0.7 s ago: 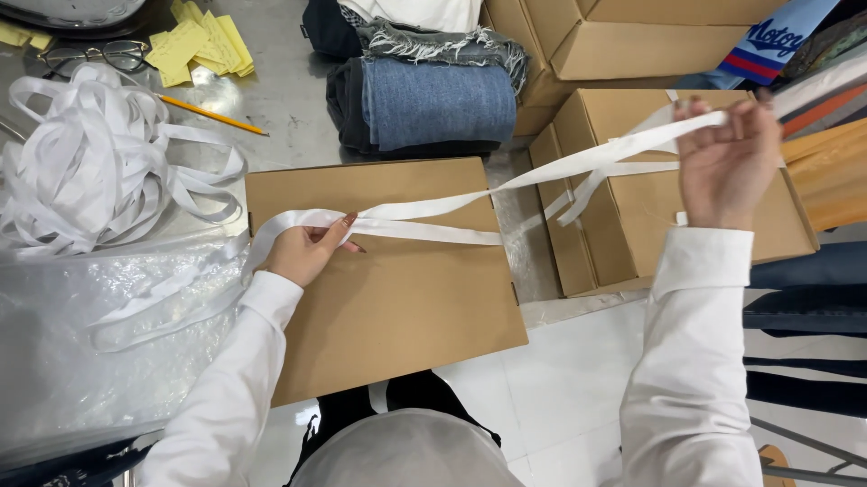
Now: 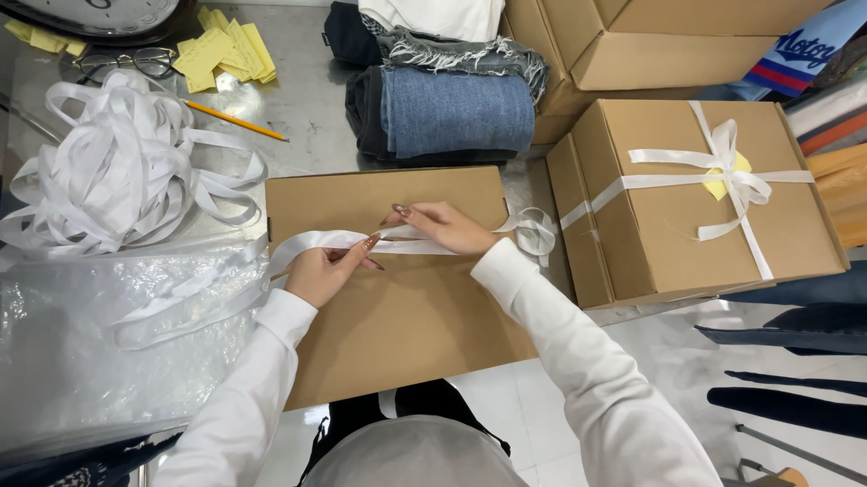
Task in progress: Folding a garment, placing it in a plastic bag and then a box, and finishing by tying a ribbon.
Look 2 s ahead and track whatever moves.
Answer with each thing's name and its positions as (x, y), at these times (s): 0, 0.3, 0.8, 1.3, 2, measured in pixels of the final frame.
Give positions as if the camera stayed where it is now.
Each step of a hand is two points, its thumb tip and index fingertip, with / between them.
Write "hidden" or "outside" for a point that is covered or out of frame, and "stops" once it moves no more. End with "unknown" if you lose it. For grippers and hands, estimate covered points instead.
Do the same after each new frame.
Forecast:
right hand: (402, 210)/(389, 221) (393, 228)/(395, 236) (511, 219)/(513, 215) (498, 215)/(490, 193) (394, 240)/(398, 241)

